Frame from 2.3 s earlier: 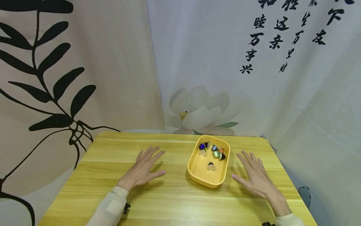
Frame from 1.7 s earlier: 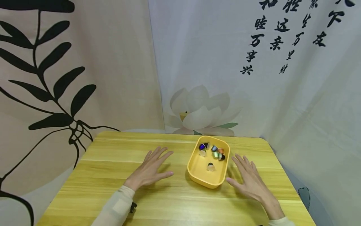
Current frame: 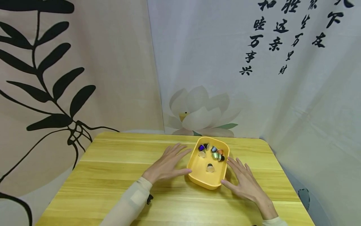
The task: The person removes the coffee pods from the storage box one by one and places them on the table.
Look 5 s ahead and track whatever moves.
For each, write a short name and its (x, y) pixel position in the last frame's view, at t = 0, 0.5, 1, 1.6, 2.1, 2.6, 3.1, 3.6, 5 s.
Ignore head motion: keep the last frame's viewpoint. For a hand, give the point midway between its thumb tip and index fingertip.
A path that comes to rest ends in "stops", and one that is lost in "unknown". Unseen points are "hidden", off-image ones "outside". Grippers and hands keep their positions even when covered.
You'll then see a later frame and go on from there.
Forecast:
dark coffee pod with silver lid: (210, 168) (210, 168) (210, 168) (210, 168) (210, 168) (210, 168) (210, 168) (210, 168) (205, 161)
left hand: (188, 159) (196, 157) (203, 160) (209, 162) (210, 165) (209, 169) (207, 168) (208, 169) (205, 162)

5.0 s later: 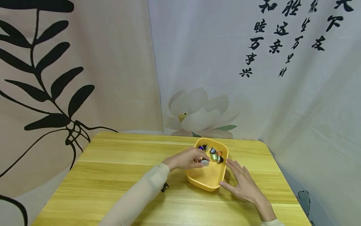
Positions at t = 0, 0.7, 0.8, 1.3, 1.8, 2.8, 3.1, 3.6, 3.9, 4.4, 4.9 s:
dark coffee pod with silver lid: (205, 163) (191, 159) (188, 159) (179, 161) (174, 164) (174, 167) stops
left hand: (204, 164) (189, 161) (187, 161) (178, 162) (173, 165) (173, 169) stops

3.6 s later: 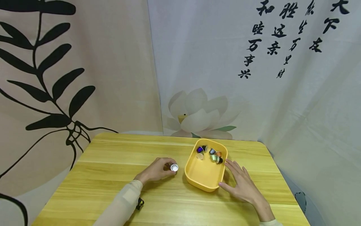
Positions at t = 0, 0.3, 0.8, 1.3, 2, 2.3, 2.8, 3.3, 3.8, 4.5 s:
left hand: (173, 170) (173, 170) (172, 170) (172, 171) (174, 160) (179, 156) (193, 154) (206, 154) (215, 156) (217, 159)

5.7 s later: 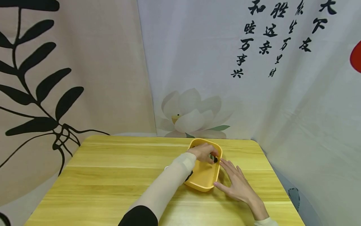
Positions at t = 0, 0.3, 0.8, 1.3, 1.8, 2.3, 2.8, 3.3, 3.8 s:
black coffee pod with silver lid: (215, 160) (215, 160) (214, 161) (214, 161) (214, 156) (210, 154) (203, 154) (192, 154) (181, 155)
left hand: (213, 161) (212, 161) (210, 162) (211, 162) (210, 158) (207, 156) (199, 155) (191, 155) (180, 156)

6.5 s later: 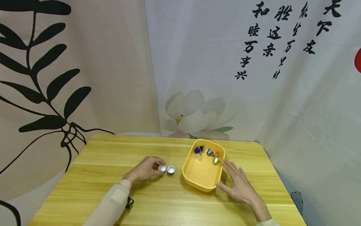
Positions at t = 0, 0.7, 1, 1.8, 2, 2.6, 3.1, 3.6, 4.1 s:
left hand: (162, 170) (162, 169) (162, 170) (162, 171) (162, 170) (166, 159) (179, 154) (192, 154) (197, 155)

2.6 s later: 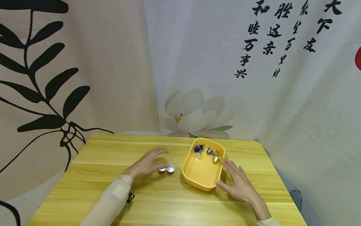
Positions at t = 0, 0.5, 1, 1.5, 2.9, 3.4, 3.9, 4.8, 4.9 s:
gold coffee pod with silver lid: (197, 156) (197, 156) (197, 156) (197, 156) (197, 157) (199, 156) (197, 149) (191, 148) (189, 148)
left hand: (166, 158) (179, 153) (191, 153) (196, 154) (197, 156) (198, 155) (195, 150) (191, 149) (190, 149)

